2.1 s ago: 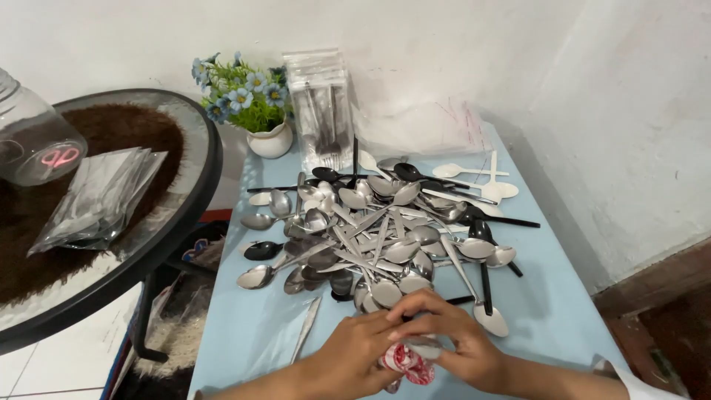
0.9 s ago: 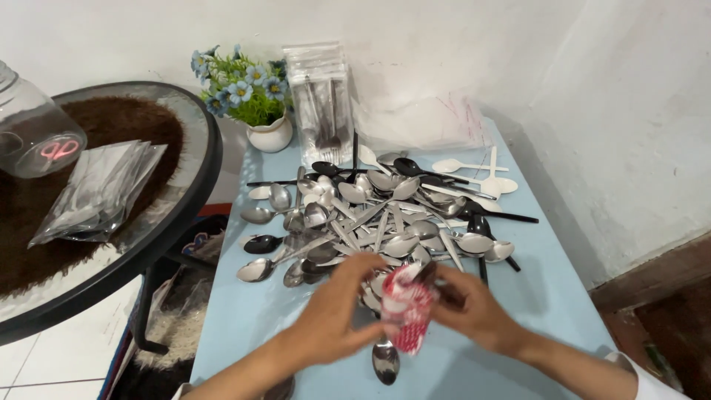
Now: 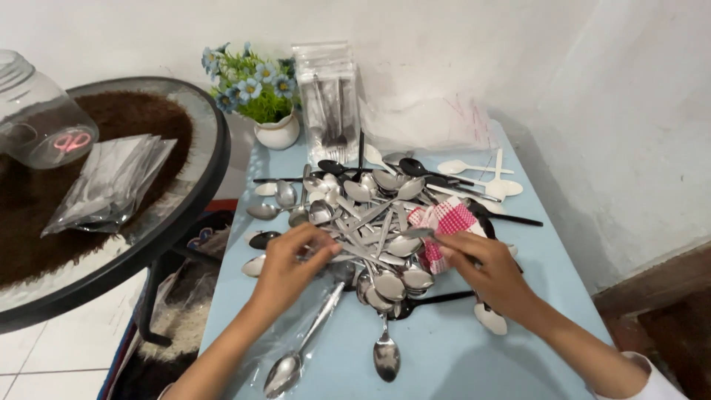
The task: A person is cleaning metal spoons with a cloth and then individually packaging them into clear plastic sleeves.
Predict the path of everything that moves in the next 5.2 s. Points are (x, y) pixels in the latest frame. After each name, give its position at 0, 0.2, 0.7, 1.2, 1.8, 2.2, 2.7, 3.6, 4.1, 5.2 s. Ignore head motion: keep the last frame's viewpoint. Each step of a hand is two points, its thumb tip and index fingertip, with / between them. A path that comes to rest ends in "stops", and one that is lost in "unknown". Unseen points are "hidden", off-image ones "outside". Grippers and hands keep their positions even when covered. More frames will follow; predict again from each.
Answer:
metal spoon: (431, 236) (440, 200) (447, 155) (475, 126) (455, 133) (442, 163) (396, 153) (409, 204) (410, 192) (412, 186)
clear plastic sleeve with a spoon inside: (306, 331) (322, 318) (361, 252) (353, 246) (355, 247) (358, 247) (367, 228) (389, 203) (390, 184) (392, 178)
left hand: (341, 252)/(336, 251) (363, 251)/(357, 249) (395, 194)/(391, 195) (382, 178)/(375, 185) (386, 179)/(376, 187) (389, 187)/(365, 187) (392, 170)/(387, 174) (397, 182)/(400, 179) (382, 157)/(378, 140) (366, 142)/(362, 146)
right hand: (445, 251)/(432, 235) (456, 230)/(443, 209) (476, 169)/(476, 146) (500, 111)/(509, 113) (502, 125)/(472, 127) (493, 150)/(459, 161) (416, 187)/(409, 93) (412, 147)/(403, 138) (417, 141)/(441, 116) (423, 147)/(421, 144)

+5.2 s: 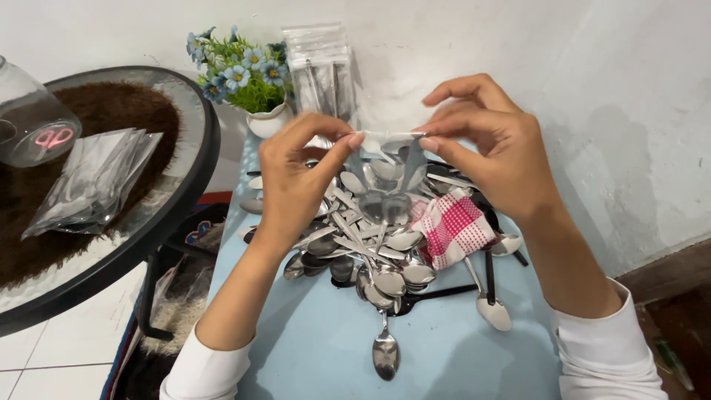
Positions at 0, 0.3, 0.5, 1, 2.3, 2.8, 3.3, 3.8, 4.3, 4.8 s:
red and white checkered cloth: (455, 229) (455, 229) (455, 229) (455, 229) (388, 233) (338, 233) (339, 230) (347, 236) (332, 224) (349, 235)
metal spoon: (411, 183) (428, 169) (426, 172) (122, 120) hidden hidden hidden hidden hidden hidden
clear plastic sleeve with a spoon inside: (388, 178) (401, 169) (400, 169) (99, 113) (102, 175) stops
metal spoon: hidden hidden hidden hidden hidden hidden hidden hidden (428, 201) (389, 227)
left hand: (359, 136)/(355, 139) (387, 171)/(378, 139) (387, 174)/(393, 174) (78, 87)/(71, 70) (391, 301)/(381, 254) (323, 237)/(329, 217) (310, 231)/(329, 218) (328, 241)/(341, 222) (319, 233)/(327, 216) (341, 252)/(348, 226)
right hand: (423, 139)/(420, 136) (442, 121)/(438, 118) (457, 110)/(446, 101) (450, 120)/(439, 99) (415, 226)/(416, 224) (385, 244)/(387, 239) (387, 250)/(391, 235) (385, 248)/(393, 249) (426, 214)/(421, 214) (397, 240)/(385, 240)

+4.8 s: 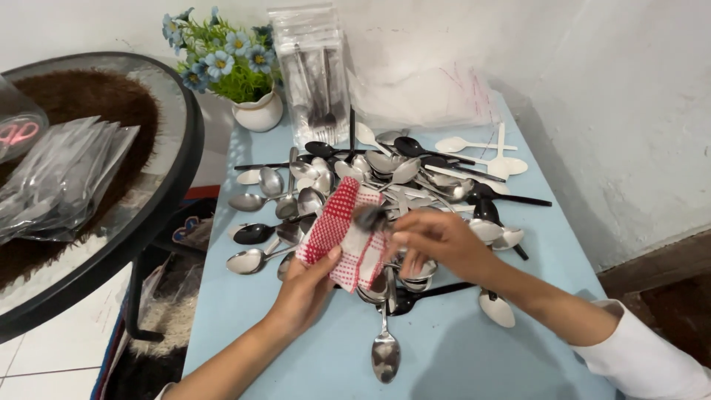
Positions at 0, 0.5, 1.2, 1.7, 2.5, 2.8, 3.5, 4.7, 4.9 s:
red and white checkered cloth: (347, 234) (357, 260) (323, 241) (329, 252) (327, 244) (310, 234) (322, 242) (333, 252) (350, 266)
metal spoon: (389, 226) (383, 247) (354, 256) (355, 271) (350, 264) (346, 259) (349, 263) (331, 246) (327, 247)
left hand: (339, 253)/(345, 224) (358, 294)/(363, 266) (339, 268)/(330, 226) (342, 259)/(343, 241) (341, 251)/(332, 233) (322, 237)/(310, 226) (336, 243)/(325, 231) (341, 255)/(338, 238) (363, 271)/(359, 254)
right hand: (398, 239)/(385, 239) (389, 252)/(391, 264) (378, 276)/(363, 284) (374, 285)/(353, 289) (377, 285)/(355, 290) (375, 287)/(357, 290) (375, 287)/(370, 305) (379, 282)/(373, 301) (380, 295)/(380, 314)

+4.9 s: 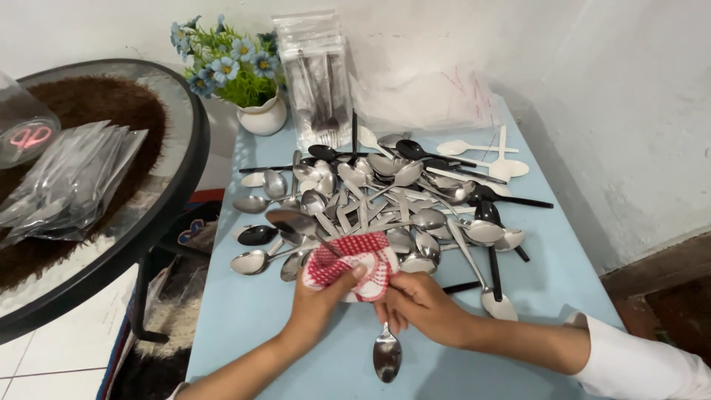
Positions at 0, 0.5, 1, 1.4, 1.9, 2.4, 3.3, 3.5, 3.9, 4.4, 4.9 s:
red and white checkered cloth: (350, 266) (358, 275) (380, 321) (369, 282) (345, 271) (310, 256) (333, 278) (332, 274) (311, 244) (347, 261) (349, 269)
metal spoon: (328, 247) (322, 248) (384, 279) (437, 207) (362, 272) (356, 263) (378, 263) (378, 263) (404, 230) (370, 253) (360, 276)
left hand: (363, 271)/(360, 253) (372, 282)/(370, 265) (389, 312)/(387, 308) (381, 292)/(378, 268) (353, 278)/(353, 253) (310, 259)/(319, 236) (347, 294)/(346, 259) (346, 288)/(349, 254) (316, 253)/(315, 226) (359, 281)/(350, 246) (365, 283)/(360, 264)
right hand: (380, 294)/(380, 312) (378, 290)/(373, 260) (383, 299)/(362, 297) (454, 221)/(419, 216) (387, 282)/(377, 279) (384, 285)/(385, 290) (406, 279)/(402, 284) (413, 269)/(410, 270) (422, 245)/(412, 252) (387, 273)/(385, 297) (383, 288)/(384, 306)

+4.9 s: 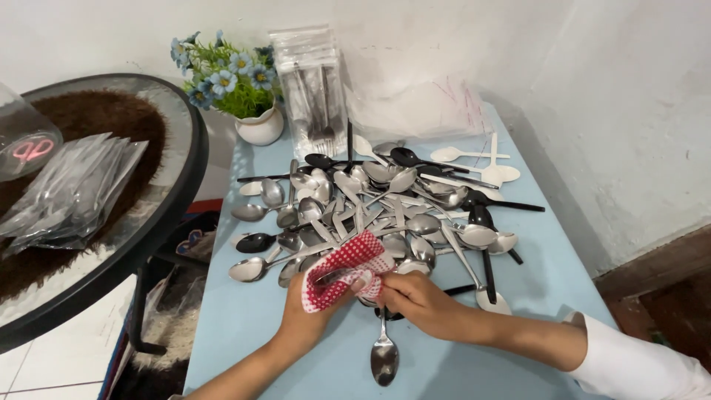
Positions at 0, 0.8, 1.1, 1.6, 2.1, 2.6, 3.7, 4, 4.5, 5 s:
red and white checkered cloth: (347, 272) (344, 283) (330, 275) (339, 281) (356, 283) (319, 265) (335, 269) (365, 293) (382, 330) (373, 349)
metal spoon: (358, 279) (360, 286) (362, 273) (376, 266) (381, 267) (366, 269) (323, 261) (335, 262) (369, 287) (498, 140)
left hand: (362, 285)/(357, 267) (369, 293)/(364, 277) (350, 285)/(338, 257) (351, 279)/(337, 258) (358, 276)/(351, 259) (335, 271)/(329, 256) (346, 281)/(344, 256) (379, 308)/(378, 283) (399, 338)/(385, 330) (382, 359)/(394, 310)
right hand: (380, 290)/(382, 309) (377, 296)/(382, 316) (374, 289)/(374, 306) (393, 275)/(408, 279) (389, 274)/(396, 279) (382, 277)/(396, 305) (372, 322)/(389, 309) (370, 324)/(370, 276) (376, 313)/(360, 299) (451, 154)/(440, 152)

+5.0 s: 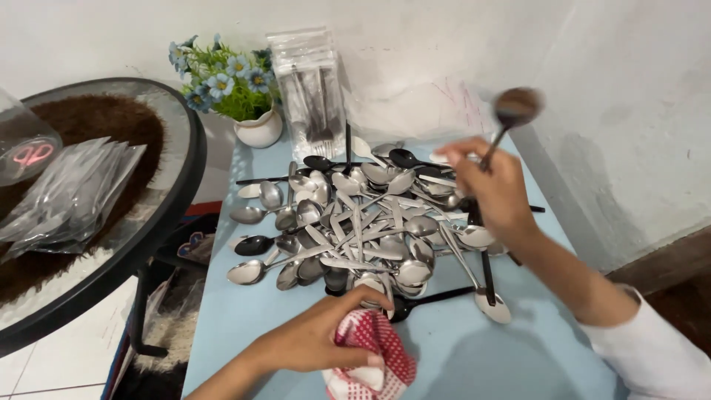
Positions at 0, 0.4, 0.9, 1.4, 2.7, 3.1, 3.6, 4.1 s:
red and white checkered cloth: (369, 356) (353, 359) (348, 346) stops
metal spoon: (497, 142) (437, 133) (440, 123) (383, 253) (409, 117) (442, 94) (416, 109) (427, 108)
clear plastic sleeve: hidden (425, 110) (423, 109) (354, 168) (402, 229) (412, 219) (389, 214) (384, 218)
left hand: (381, 363)/(393, 314) (371, 317)/(368, 315) (364, 299)/(370, 293) (325, 128)/(341, 147) (381, 182)/(385, 163) (390, 180)/(388, 148) (391, 168)/(375, 178) (395, 176)/(374, 185)
right hand: (450, 156)/(439, 154) (457, 139)/(437, 117) (467, 126)/(448, 98) (416, 184)/(355, 179) (399, 151)/(391, 158) (419, 125)/(407, 131) (410, 157)/(414, 129) (428, 133)/(455, 130)

